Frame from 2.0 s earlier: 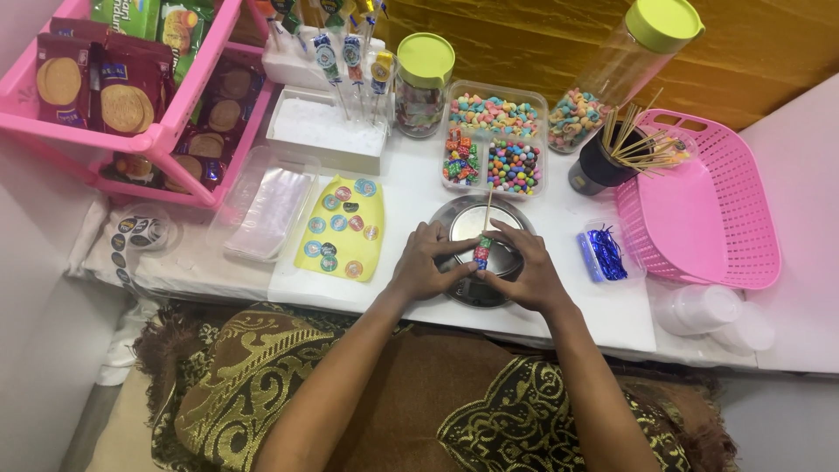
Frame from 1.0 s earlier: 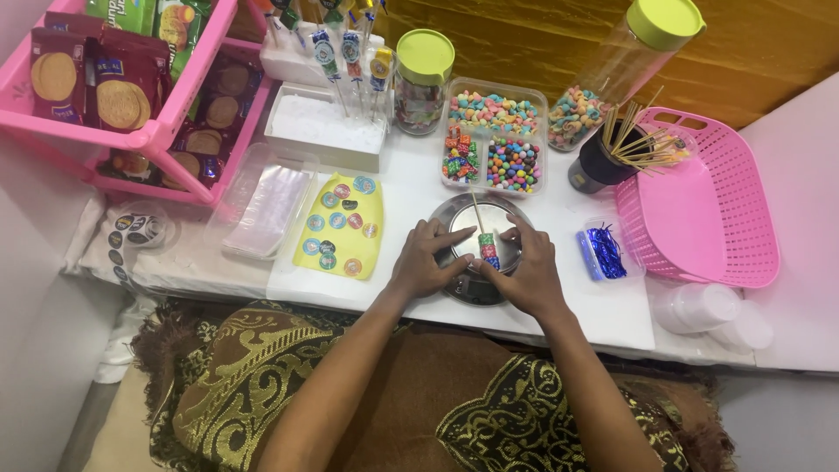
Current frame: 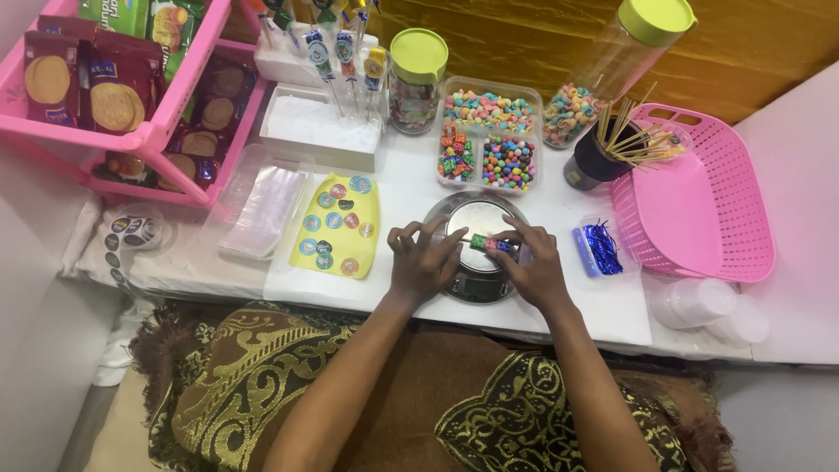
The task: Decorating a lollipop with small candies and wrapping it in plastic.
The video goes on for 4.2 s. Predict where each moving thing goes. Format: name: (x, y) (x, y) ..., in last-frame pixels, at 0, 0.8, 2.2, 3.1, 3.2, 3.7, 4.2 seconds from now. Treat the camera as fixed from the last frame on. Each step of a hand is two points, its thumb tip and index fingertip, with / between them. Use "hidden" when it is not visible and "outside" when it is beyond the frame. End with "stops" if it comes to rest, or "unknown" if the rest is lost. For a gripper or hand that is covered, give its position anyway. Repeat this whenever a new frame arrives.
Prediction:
left hand: (460, 245)/(466, 230) (465, 248)/(467, 235) (470, 249)/(468, 237) (475, 254)/(470, 236) (475, 254)/(470, 235) (474, 253)/(463, 212) (364, 207)/(365, 195)
right hand: (488, 254)/(504, 215) (482, 256)/(495, 218) (482, 255)/(489, 228) (480, 259)/(485, 236) (482, 259)/(486, 237) (536, 248)/(536, 264) (538, 254)/(534, 276)

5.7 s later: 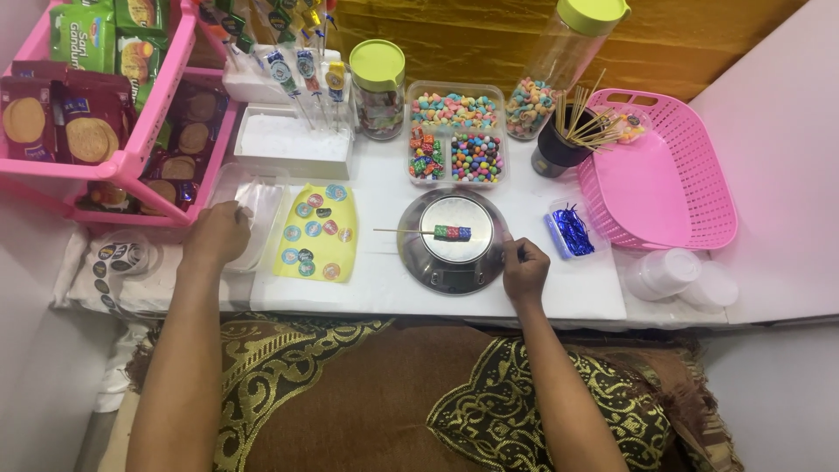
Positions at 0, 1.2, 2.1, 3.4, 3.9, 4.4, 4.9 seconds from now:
small clear plastic wrapper bag: hidden (250, 207) (295, 214) (491, 235) (502, 225) (510, 214) (513, 221)
left hand: (242, 215)/(241, 216) (246, 214)/(185, 193) (307, 205)/(313, 195) (464, 236)/(462, 229) (503, 202)/(500, 199) (505, 213)/(494, 205) (513, 218)/(499, 195)
right hand: (507, 236)/(502, 260) (503, 236)/(502, 259) (507, 235)/(504, 251) (530, 229)/(528, 250) (504, 238)/(503, 251) (520, 235)/(516, 242) (516, 239)/(515, 246)

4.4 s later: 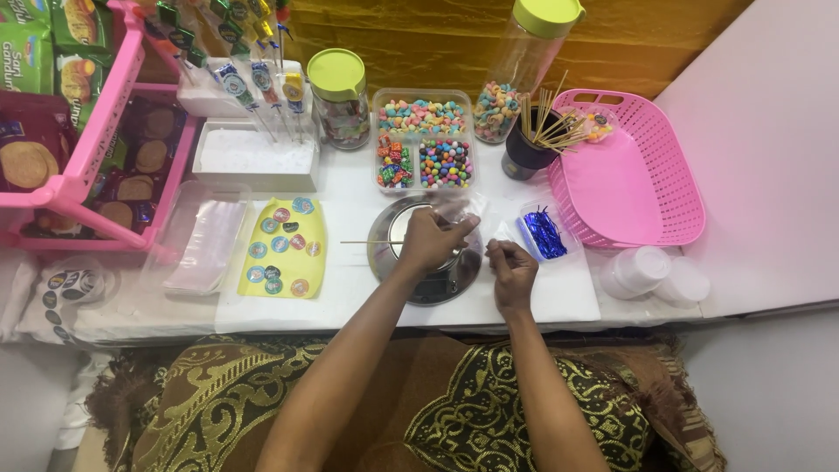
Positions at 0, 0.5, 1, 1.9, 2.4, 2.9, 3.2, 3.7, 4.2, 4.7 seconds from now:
small clear plastic wrapper bag: (480, 223) (483, 230) (476, 235) (482, 242) (470, 232) (471, 234) (471, 232) stops
left hand: (474, 222)/(464, 214) (482, 228)/(467, 205) (469, 226)/(467, 218) (469, 240)/(455, 228) (450, 216)/(443, 215) (448, 218)/(441, 211) (446, 212)/(437, 208) (447, 216)/(438, 211) (442, 215)/(435, 215) (434, 219)/(430, 215)
right hand: (492, 243)/(488, 250) (488, 247)/(487, 254) (491, 243)/(484, 241) (500, 241)/(489, 261) (518, 253)/(504, 237) (509, 245)/(496, 245) (512, 245)/(493, 242) (513, 243)/(493, 242) (490, 247)/(501, 250) (482, 253)/(499, 227)

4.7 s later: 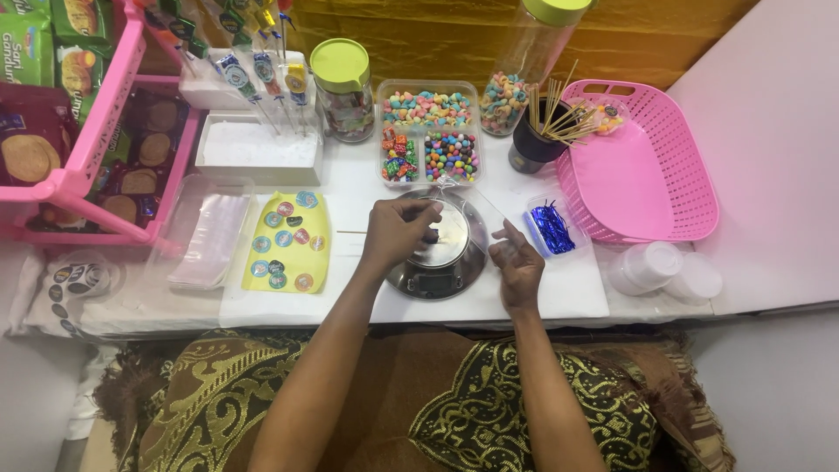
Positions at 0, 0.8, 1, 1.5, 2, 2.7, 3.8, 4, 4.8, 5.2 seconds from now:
wooden skewer with three colored cube candies: (427, 236) (427, 236) (427, 236) (427, 236) (427, 236) (427, 236) (431, 262) (429, 260) (434, 249) (442, 246)
small clear plastic wrapper bag: (475, 220) (465, 220) (467, 218) (462, 212) (409, 199) (278, 193) (351, 218) (355, 217) (357, 210) (358, 208)
left hand: (438, 212)/(435, 209) (428, 210)/(426, 214) (437, 196)/(426, 206) (436, 189)/(433, 198) (436, 196)/(426, 193) (294, 177)/(296, 167) (359, 210)/(367, 191) (368, 210)/(371, 190) (390, 204)/(384, 187) (384, 199)/(382, 184)
right hand: (487, 248)/(505, 221) (481, 252)/(499, 225) (477, 255)/(496, 227) (474, 255)/(490, 227) (431, 254)/(443, 219) (377, 263)/(363, 261) (480, 285)/(486, 276) (456, 273)/(471, 247) (437, 254)/(445, 239) (445, 250)/(456, 237)

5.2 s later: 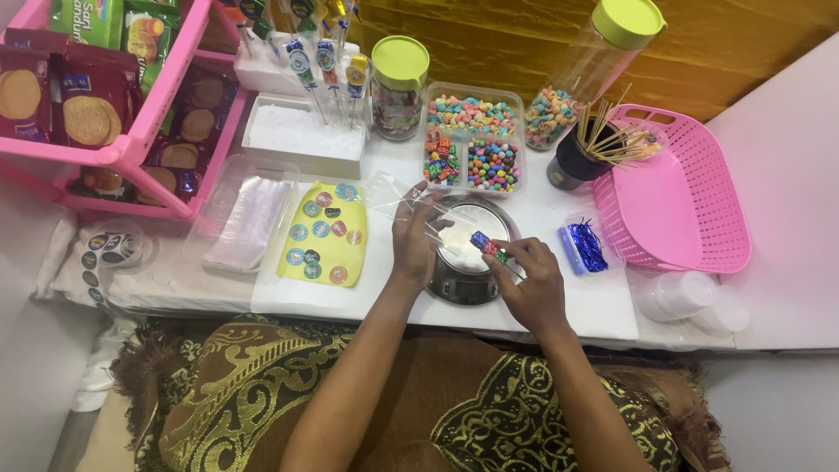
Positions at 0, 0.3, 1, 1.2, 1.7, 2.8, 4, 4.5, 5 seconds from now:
wooden skewer with three colored cube candies: (497, 253) (491, 251) (488, 247) (486, 245) (480, 239) (484, 214) (465, 211) (466, 209) (493, 216)
small clear plastic wrapper bag: (400, 205) (407, 203) (431, 214) (433, 216) (466, 229) (474, 228) (444, 213) (448, 211) (471, 213)
left hand: (430, 198)/(424, 182) (436, 202)/(437, 188) (482, 228)/(463, 221) (468, 226)/(457, 209) (493, 253)/(492, 254) (482, 223)/(488, 240) (455, 212)/(465, 211) (458, 213)/(467, 208) (475, 229)/(475, 226)
right hand: (486, 256)/(495, 244) (477, 256)/(487, 243) (476, 255)/(490, 241) (485, 259)/(505, 243) (486, 261)/(501, 233) (479, 242)/(488, 240) (459, 240)/(464, 235) (467, 239)/(470, 235) (483, 238)/(496, 241)

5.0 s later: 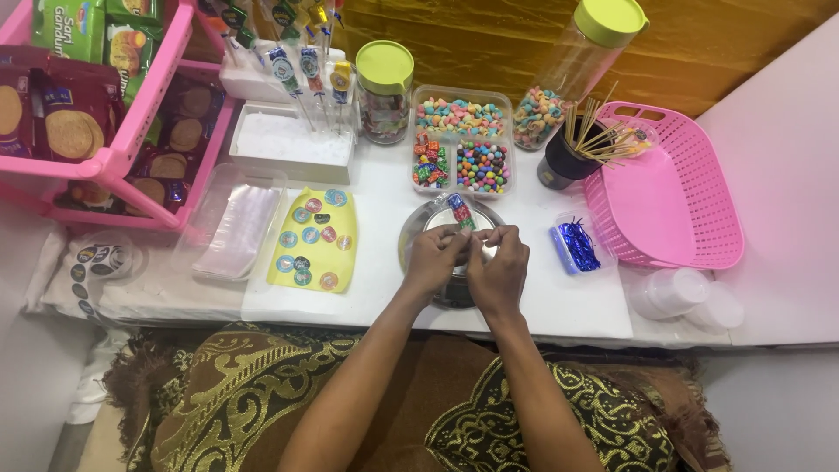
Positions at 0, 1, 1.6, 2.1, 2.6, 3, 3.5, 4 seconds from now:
wooden skewer with three colored cube candies: (465, 222) (465, 220) (461, 220) (426, 200) (419, 206) (420, 212) (430, 205) (435, 207)
small clear plastic wrapper bag: (461, 216) (461, 215) (458, 215) (422, 199) (416, 205) (417, 209) (426, 202) (431, 204)
left hand: (466, 232)/(467, 229) (470, 229)/(470, 231) (469, 232)/(469, 239) (443, 205)/(443, 210) (433, 210)/(439, 212) (435, 216)/(436, 219) (448, 208)/(450, 220) (452, 213)/(453, 217)
right hand: (475, 241)/(486, 244) (476, 237)/(473, 237) (471, 250)/(465, 234) (489, 257)/(478, 248) (473, 244)/(475, 245) (453, 256)/(453, 239) (460, 245)/(458, 229) (463, 247)/(453, 252)

